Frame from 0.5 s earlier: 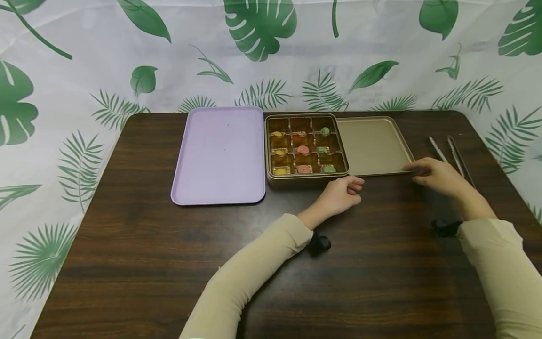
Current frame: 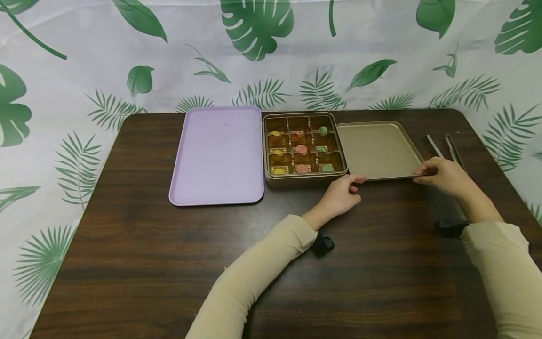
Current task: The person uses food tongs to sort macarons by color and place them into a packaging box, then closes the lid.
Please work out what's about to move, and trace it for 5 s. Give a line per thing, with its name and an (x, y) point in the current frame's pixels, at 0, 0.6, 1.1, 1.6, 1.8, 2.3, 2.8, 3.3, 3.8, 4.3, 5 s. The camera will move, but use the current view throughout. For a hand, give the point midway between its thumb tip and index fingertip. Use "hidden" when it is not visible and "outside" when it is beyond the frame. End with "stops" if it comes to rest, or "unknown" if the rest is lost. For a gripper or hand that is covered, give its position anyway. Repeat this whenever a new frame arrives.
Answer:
gold square tin lid: (379, 150) (403, 149) (435, 155) (436, 159) (418, 154) (356, 111) (325, 119) (308, 130) (303, 140) stops
left hand: (365, 187) (374, 182) (376, 177) (366, 163) (351, 149) (294, 109) (283, 120) (277, 124) (275, 132) (275, 135) (275, 136)
right hand: (416, 178) (452, 166) (490, 140) (486, 111) (476, 107) (416, 118) (374, 121) (351, 131) unknown

